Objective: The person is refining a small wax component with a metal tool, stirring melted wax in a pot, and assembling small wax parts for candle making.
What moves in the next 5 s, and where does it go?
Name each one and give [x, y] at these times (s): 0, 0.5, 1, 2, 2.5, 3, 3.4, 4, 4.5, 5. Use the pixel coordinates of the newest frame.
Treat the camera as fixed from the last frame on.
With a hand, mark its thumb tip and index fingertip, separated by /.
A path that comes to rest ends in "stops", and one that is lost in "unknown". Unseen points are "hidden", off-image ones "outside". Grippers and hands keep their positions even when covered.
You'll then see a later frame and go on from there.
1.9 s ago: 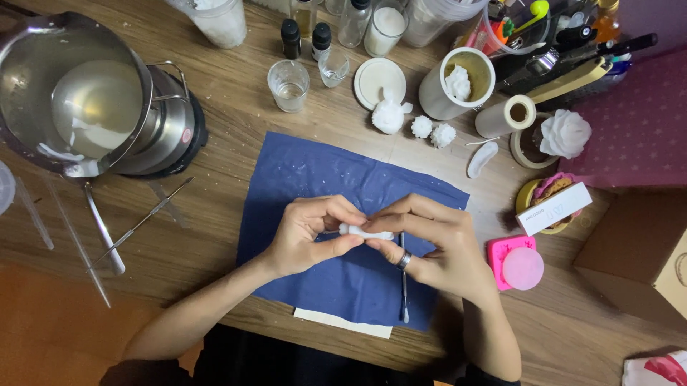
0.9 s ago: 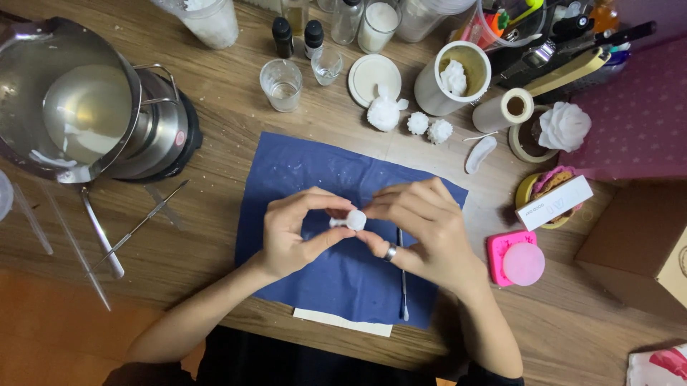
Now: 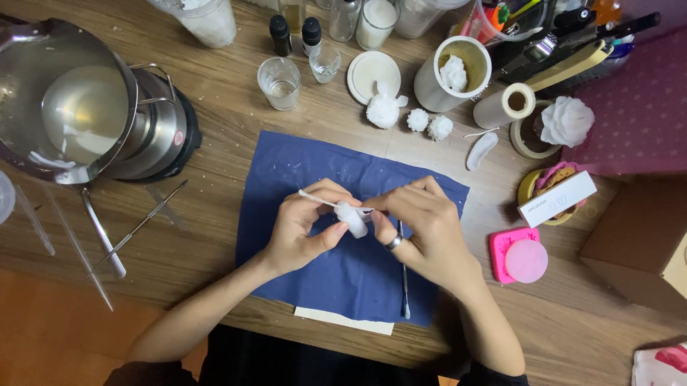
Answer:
small white wax piece with wick: [351, 218] [350, 211] [345, 212] [342, 204] [316, 198] [320, 211] [330, 219] [337, 216] [342, 212] [343, 213]
double-ended metal sculpting tool: [405, 268] [405, 268] [405, 268] [405, 268] [349, 204] [319, 231] [315, 234] [326, 230] [326, 229] [335, 225]
left hand: [349, 222]/[358, 205] [350, 215]/[354, 200] [340, 213]/[343, 196] [337, 213]/[351, 192] [322, 206]/[317, 190] [330, 219]/[323, 200] [339, 225]/[335, 211] [339, 213]/[342, 206] [339, 206]/[345, 206] [340, 212]/[345, 208]
right hand: [368, 214]/[364, 215] [362, 211]/[360, 209] [348, 220]/[348, 205] [403, 226]/[413, 220] [362, 223]/[368, 220] [357, 235]/[343, 224] [374, 238]/[344, 226] [383, 242]/[346, 223] [381, 241]/[343, 223] [379, 235]/[346, 218]

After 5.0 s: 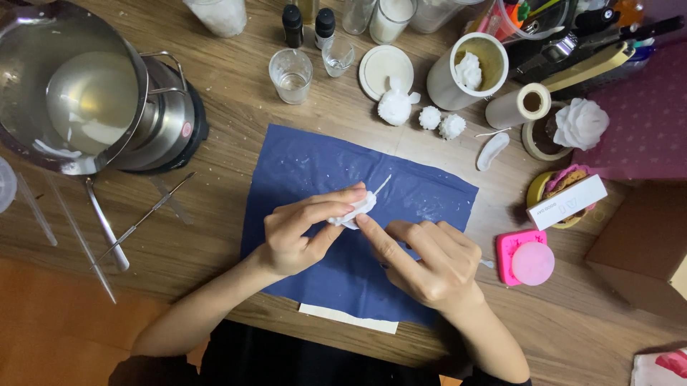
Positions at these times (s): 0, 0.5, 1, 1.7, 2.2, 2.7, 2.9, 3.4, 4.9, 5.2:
small white wax piece with wick: [355, 211] [348, 206] [328, 191] [349, 193] [354, 196] [348, 188] [345, 182] [338, 166] [376, 220] [376, 219]
double-ended metal sculpting tool: [353, 225] [416, 234] [441, 233] [383, 232] stops
thin white wax flake: hidden hidden hidden hidden [372, 201] [405, 184] [320, 163] [93, 98] stops
left hand: [352, 210]/[359, 207] [348, 213]/[347, 206] [331, 199]/[322, 171] [344, 194]/[357, 168] [363, 216]/[360, 173] [345, 186]/[359, 157] [339, 182]/[357, 163] [337, 170]/[343, 149] [367, 227]/[374, 212] [368, 228]/[374, 213]
right hand: [392, 235]/[360, 217] [408, 224]/[374, 205] [419, 214]/[415, 207] [384, 198]/[383, 180] [363, 207]/[370, 207] [390, 192]/[395, 189] [287, 185]/[291, 169] [260, 152]/[253, 120] [372, 234]/[370, 221] [374, 234]/[375, 225]

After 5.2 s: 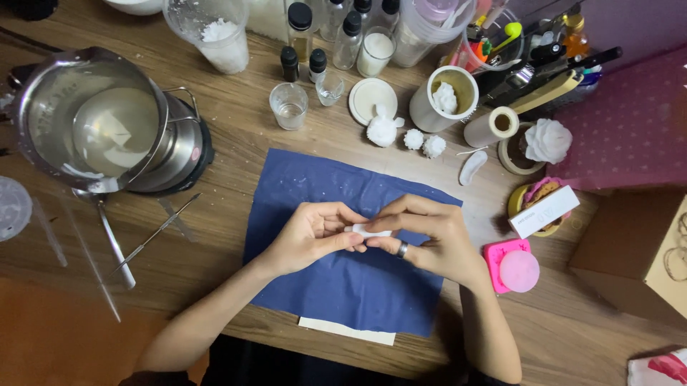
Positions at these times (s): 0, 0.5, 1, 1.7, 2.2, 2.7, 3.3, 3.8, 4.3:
small white wax piece with wick: [369, 229] [378, 223] [366, 214] [358, 220] [350, 221] [359, 234] [350, 245] [348, 248] [344, 251]
left hand: [362, 239]/[368, 226] [355, 232]/[361, 218] [359, 241]/[349, 195] [354, 235]/[354, 217] [352, 235]/[356, 225] [355, 243]/[360, 240] [343, 258]/[347, 250] [343, 251]/[348, 237] [338, 254]/[338, 239]
right hand: [368, 241]/[368, 233] [382, 234]/[384, 225] [354, 230]/[361, 207] [361, 227]/[361, 216] [364, 229]/[362, 214] [385, 243]/[376, 239] [368, 253]/[367, 238] [358, 242]/[365, 255] [360, 245]/[360, 263]

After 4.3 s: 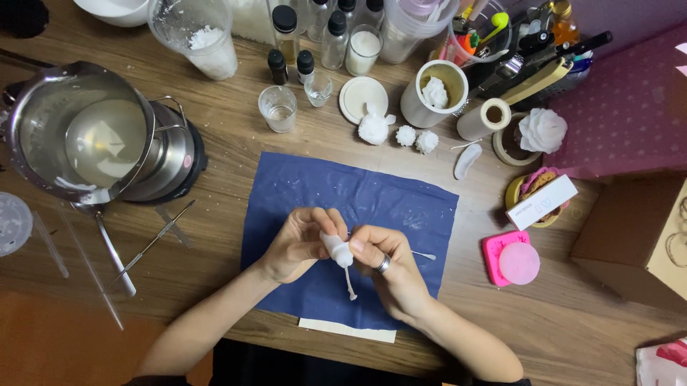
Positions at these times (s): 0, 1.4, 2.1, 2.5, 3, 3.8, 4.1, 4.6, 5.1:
small white wax piece with wick: [337, 250] [329, 262] [311, 230] [327, 212] [327, 219] [326, 231] [327, 235] [329, 223] [339, 217]
left hand: [332, 253]/[332, 238] [333, 250]/[333, 246] [323, 238]/[333, 215] [331, 222]/[344, 190] [327, 217]/[343, 204] [316, 220]/[342, 218] [324, 232]/[346, 223] [330, 231]/[340, 209] [341, 231]/[354, 198]
right hand: [353, 243]/[353, 261] [346, 265]/[345, 254] [347, 270]/[327, 247] [336, 231]/[331, 225] [331, 237]/[321, 240] [317, 252]/[320, 257] [316, 257]/[322, 263] [332, 241]/[324, 240] [345, 238]/[355, 205]

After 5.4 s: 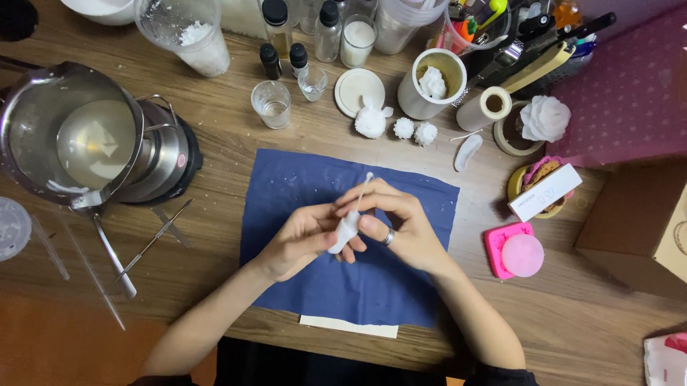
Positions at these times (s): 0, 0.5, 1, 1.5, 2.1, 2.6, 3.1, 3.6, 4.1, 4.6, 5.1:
left hand: [337, 233]/[359, 220] [342, 224]/[358, 217] [357, 245]/[349, 185] [345, 229]/[337, 206] [352, 233]/[344, 214] [353, 228]/[354, 211] [357, 240]/[340, 241] [355, 236]/[338, 239] [352, 235]/[333, 237] [361, 241]/[339, 233] [361, 253]/[347, 231]
right hand: [357, 219]/[340, 209] [350, 226]/[355, 212] [349, 220]/[357, 209] [349, 218]/[354, 209] [361, 226]/[357, 204] [379, 231]/[358, 232] [390, 223]/[377, 239] [405, 212]/[390, 233] [429, 203]/[414, 223] [417, 209]/[398, 220] [395, 230]/[382, 226]

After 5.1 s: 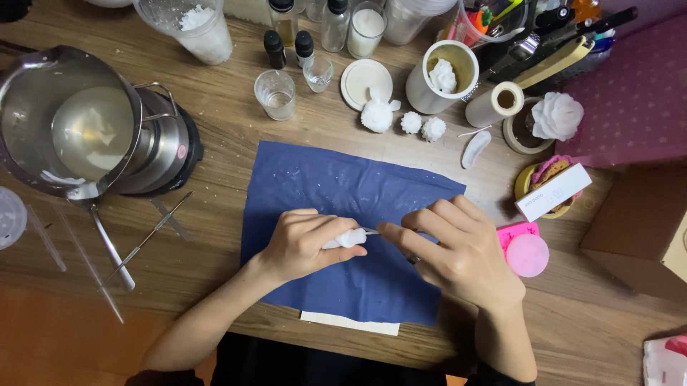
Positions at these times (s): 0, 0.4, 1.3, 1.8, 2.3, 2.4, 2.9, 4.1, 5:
left hand: [365, 253]/[351, 229] [365, 256]/[354, 232] [364, 250]/[354, 234] [365, 241]/[362, 226] [365, 244]/[367, 225] [365, 245]/[367, 226] [365, 243]/[366, 228] [364, 243]/[367, 229] [357, 242]/[348, 224]
right hand: [402, 232]/[387, 227] [390, 232]/[385, 231] [385, 232]/[387, 234] [386, 223]/[390, 237] [394, 228]/[397, 252] [394, 228]/[396, 253] [381, 229]/[384, 238] [379, 227]/[384, 240] [358, 235]/[353, 223]

